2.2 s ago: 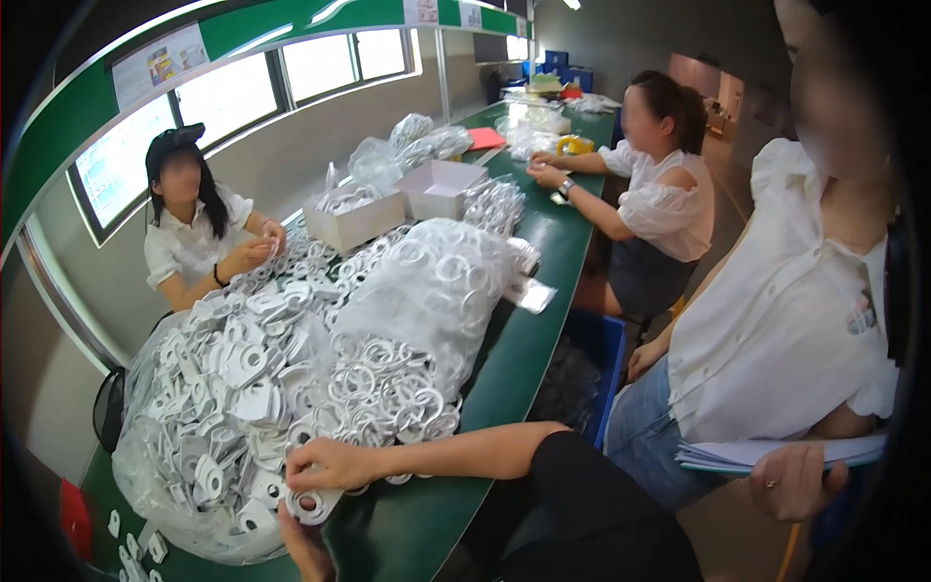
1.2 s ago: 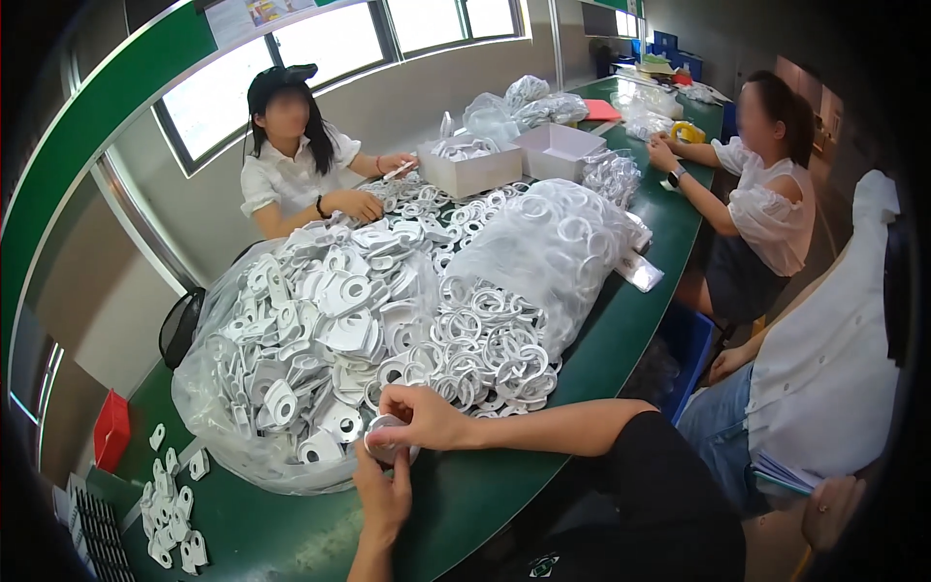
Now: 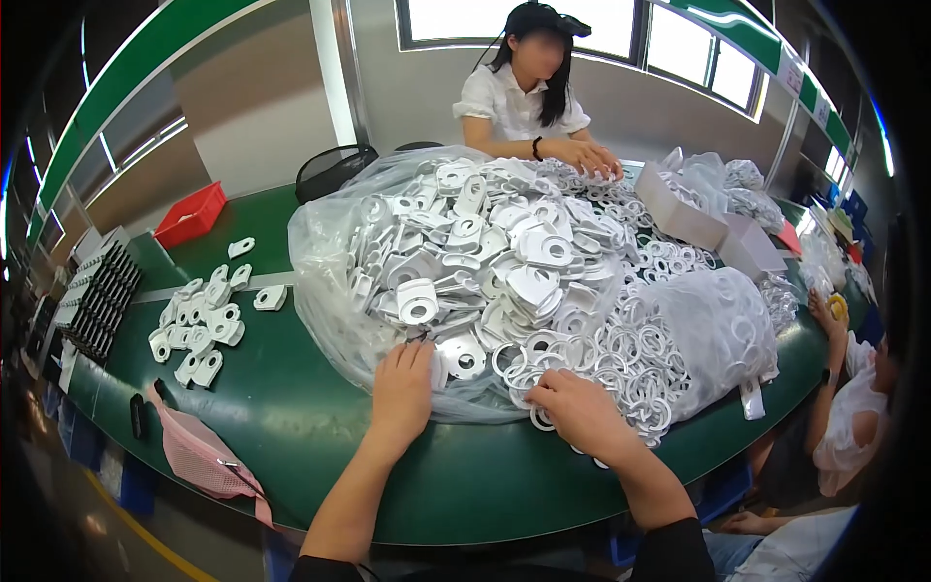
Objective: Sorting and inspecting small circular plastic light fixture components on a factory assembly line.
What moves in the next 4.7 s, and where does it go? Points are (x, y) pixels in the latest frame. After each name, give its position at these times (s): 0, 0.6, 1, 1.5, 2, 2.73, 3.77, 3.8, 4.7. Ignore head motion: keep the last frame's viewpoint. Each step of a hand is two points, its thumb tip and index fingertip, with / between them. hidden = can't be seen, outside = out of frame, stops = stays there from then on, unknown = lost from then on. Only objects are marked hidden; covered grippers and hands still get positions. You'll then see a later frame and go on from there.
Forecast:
white plastic plate with hole: (435, 370) (424, 342) (499, 407) (464, 383) (485, 392) (479, 393) (502, 396) (501, 396) (514, 411)
flat white plastic washer: hidden hidden (518, 435) (518, 435) (547, 393) (481, 376) (503, 379) (502, 380) (526, 405)
thin white plastic ring: (540, 396) (543, 395) (521, 386) (528, 391) hidden hidden hidden hidden hidden
thin white plastic ring: hidden hidden hidden hidden hidden (551, 367) (506, 377) (505, 377) (528, 402)
left hand: (426, 370)/(428, 343) (427, 359)/(419, 351) (475, 372)/(515, 382) (450, 361)/(471, 362) (469, 370)/(494, 373) (478, 378)/(488, 373) (506, 411)/(510, 375) (505, 410)/(509, 375) (525, 418)/(521, 395)
right hand: (551, 410)/(539, 402) (555, 398)/(559, 384) (537, 382)/(535, 377) (540, 412)/(545, 389) (530, 398)/(530, 384) (560, 367)/(562, 363) (527, 379)/(521, 384) (527, 380)/(521, 386) (534, 390)/(531, 385)

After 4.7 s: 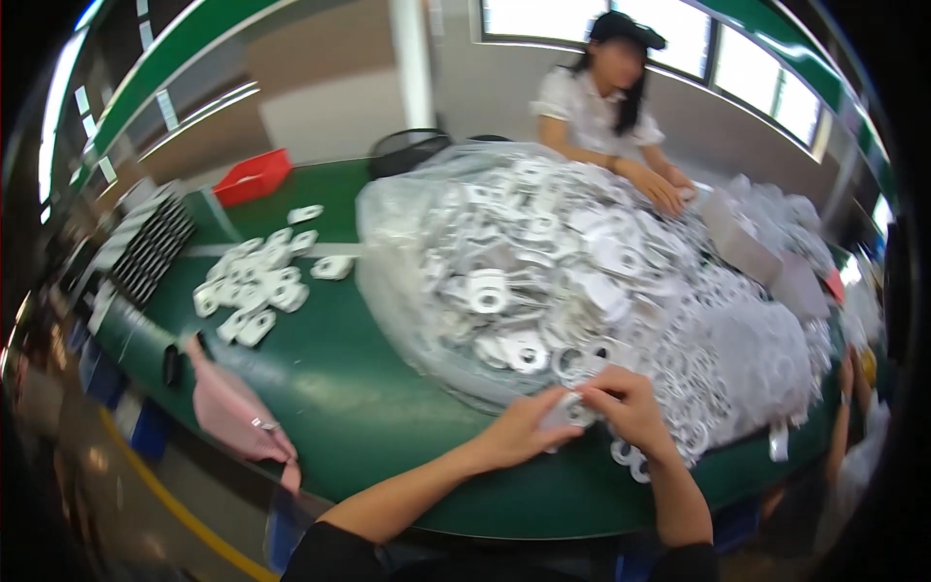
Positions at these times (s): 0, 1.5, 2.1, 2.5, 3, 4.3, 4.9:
white plastic plate with hole: (564, 415) (584, 426) (573, 383) (513, 344) hidden hidden hidden
flat white plastic washer: (577, 410) (575, 420) (579, 373) hidden hidden hidden hidden
thin white plastic ring: (579, 407) (576, 415) (581, 369) hidden hidden hidden hidden
left hand: (574, 423)/(574, 400) (574, 399)/(565, 403) (574, 402)/(564, 372) (497, 342)/(500, 344) (353, 244)/(346, 235) (541, 401)/(545, 386) (528, 384)/(559, 388)
right hand: (587, 397)/(584, 391) (581, 393)/(584, 400) (599, 375)/(607, 359) (586, 374)/(584, 368) (577, 389)/(579, 379) (618, 389)/(617, 374) (622, 370)/(631, 365)

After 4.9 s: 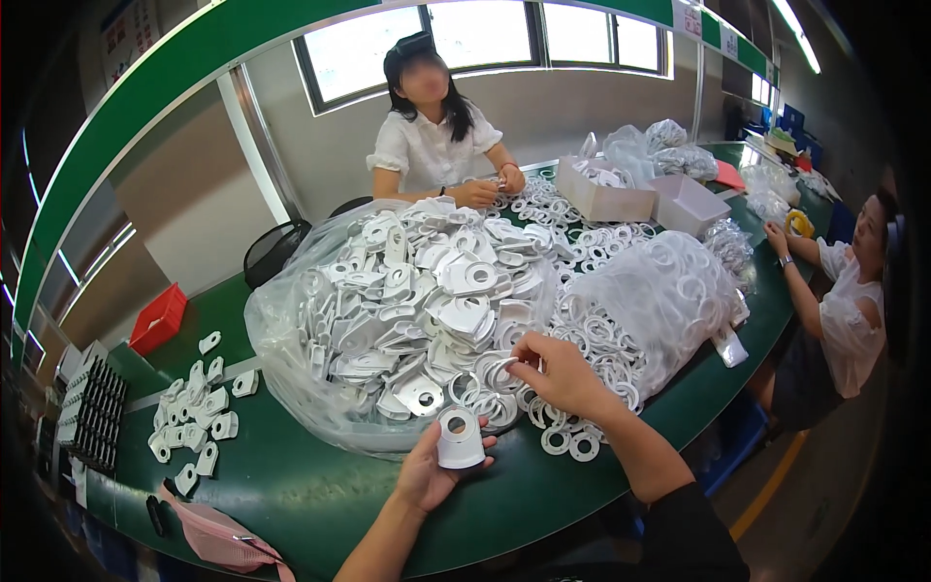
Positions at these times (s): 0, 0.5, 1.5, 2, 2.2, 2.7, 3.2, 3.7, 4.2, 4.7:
white plastic plate with hole: (460, 439) (469, 441) (451, 436) (455, 432) (456, 433) (460, 435) (468, 438) (475, 445) (473, 424) (485, 437)
flat white plastic washer: (502, 374) (468, 410) (447, 420) (451, 417) (453, 418) (459, 420) (476, 430) (478, 435) (457, 415) (478, 437)
thin white plastic ring: hidden (514, 410) (517, 424) (506, 437) (508, 442) (513, 442) (519, 424) (518, 429) (515, 419) (519, 430)
left hand: (437, 421)/(471, 412) (442, 421)/(481, 416) (434, 419)/(458, 412) (448, 439)/(458, 410) (449, 436)/(459, 410) (460, 433)/(464, 410) (482, 443)/(477, 426) (464, 435)/(463, 439) (462, 430)/(460, 420) (464, 434)/(468, 441)
right hand: (516, 374)/(523, 365) (485, 404)/(482, 393) (489, 413)/(483, 403) (495, 425)/(472, 423) (497, 431)/(474, 429) (499, 435)/(475, 432) (483, 422)/(474, 411) (481, 424)/(478, 419) (481, 406)/(475, 404) (487, 421)/(483, 415)

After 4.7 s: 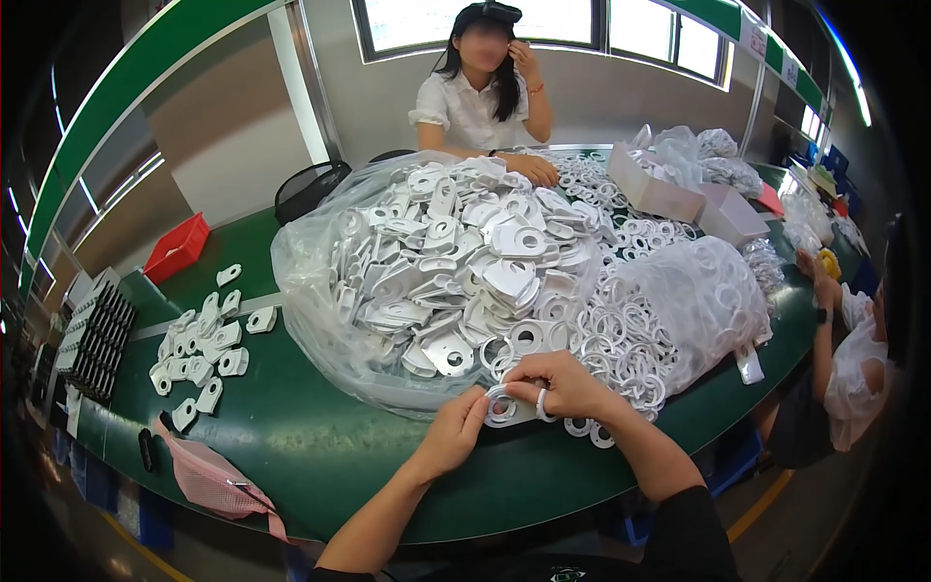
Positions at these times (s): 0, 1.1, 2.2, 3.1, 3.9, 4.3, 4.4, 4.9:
white plastic plate with hole: (508, 407) (481, 396) hidden hidden hidden hidden hidden hidden
white plastic plate with hole: (449, 352) (449, 352) (449, 355) (482, 400) (478, 402) (458, 393) (467, 393) (493, 404)
flat white plastic washer: (500, 406) (485, 380) hidden hidden hidden hidden hidden hidden
thin white plastic ring: (544, 404) (528, 409) (545, 363) hidden hidden hidden hidden hidden
flat white plastic washer: hidden hidden hidden (565, 344) (476, 390) (455, 381) (463, 381) (494, 388)
thin white plastic ring: hidden hidden hidden hidden (518, 404) (499, 397) (509, 380) (497, 387)
left hand: (487, 401)/(489, 409) (480, 403)/(478, 374) (450, 382)/(451, 368) (452, 373)/(499, 377) (507, 412)/(485, 380) (485, 400)/(466, 378) (485, 403)/(473, 375) (500, 422)/(500, 380)
right hand: (513, 391)/(510, 384) (501, 388)/(501, 383) (537, 360)/(537, 349) (551, 351)/(552, 339) (510, 388)/(502, 357) (504, 388)/(504, 373) (512, 373)/(511, 364) (505, 377)/(504, 370)

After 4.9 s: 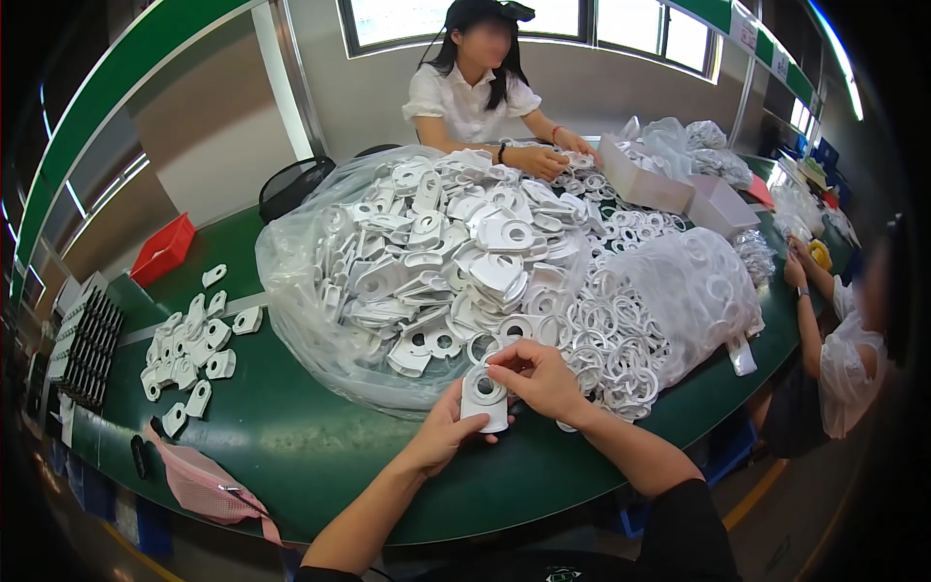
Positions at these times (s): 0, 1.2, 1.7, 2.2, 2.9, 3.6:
white plastic plate with hole: (484, 400) (474, 419) (473, 416) (491, 412) (500, 416) (492, 375)
flat white plastic washer: (484, 384) (475, 408) (475, 400) (481, 406) (489, 411) (494, 361)
thin white plastic ring: (487, 383) (475, 399) (478, 398) (480, 401) (488, 406) (495, 359)
left hand: (491, 418)/(491, 375) (465, 397)/(462, 405) (455, 388)/(460, 396) (461, 390)/(477, 402) (479, 400)/(482, 404) (498, 392)/(479, 372)
right hand: (495, 373)/(494, 365) (481, 397)/(479, 392) (479, 380)/(476, 375) (483, 389)/(474, 384) (490, 398)/(484, 393) (512, 355)/(513, 354)

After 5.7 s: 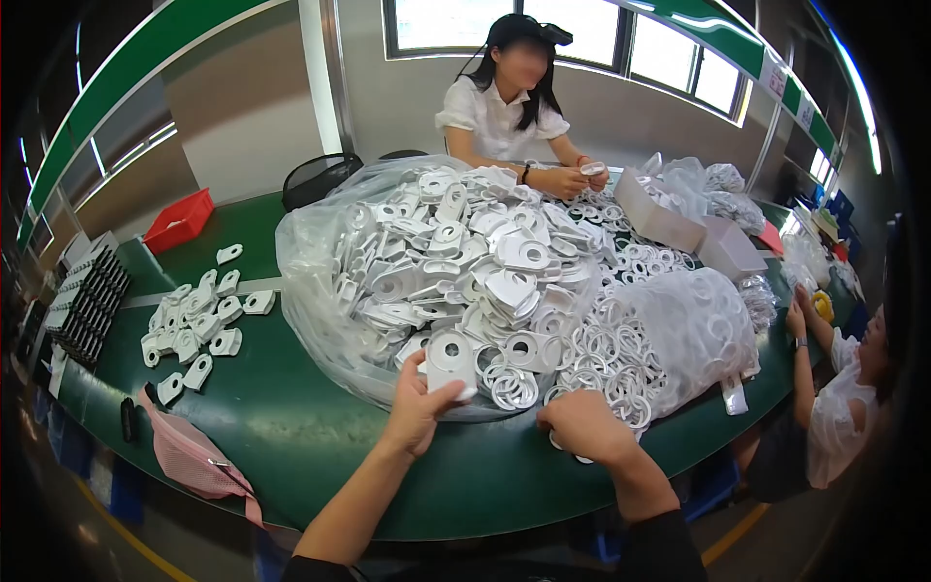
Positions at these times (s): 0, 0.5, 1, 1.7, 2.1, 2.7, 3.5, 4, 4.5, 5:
white plastic plate with hole: (451, 365) (460, 399) (447, 389) (456, 388) (470, 394) (485, 407) stops
flat white plastic washer: (560, 435) (514, 409) (441, 373) (454, 374) (471, 378) (492, 393) stops
thin white plastic ring: hidden hidden hidden (542, 344) (523, 349) (492, 390) (496, 396) stops
left hand: (455, 382)/(433, 351) (467, 388)/(469, 381) (444, 374)/(453, 367) (462, 388)/(464, 369) (477, 409)/(477, 372) (490, 423)/(493, 384) (492, 418)/(496, 393) (493, 416)/(498, 392) (486, 421)/(501, 389) (495, 417)/(498, 389)
right hand: (556, 429)/(547, 425) (516, 408)/(511, 401) (510, 373)/(502, 356) (552, 337)/(548, 333) (540, 342)/(533, 330) (509, 388)/(485, 375) (499, 397)/(480, 384) (500, 386)/(495, 379) stops

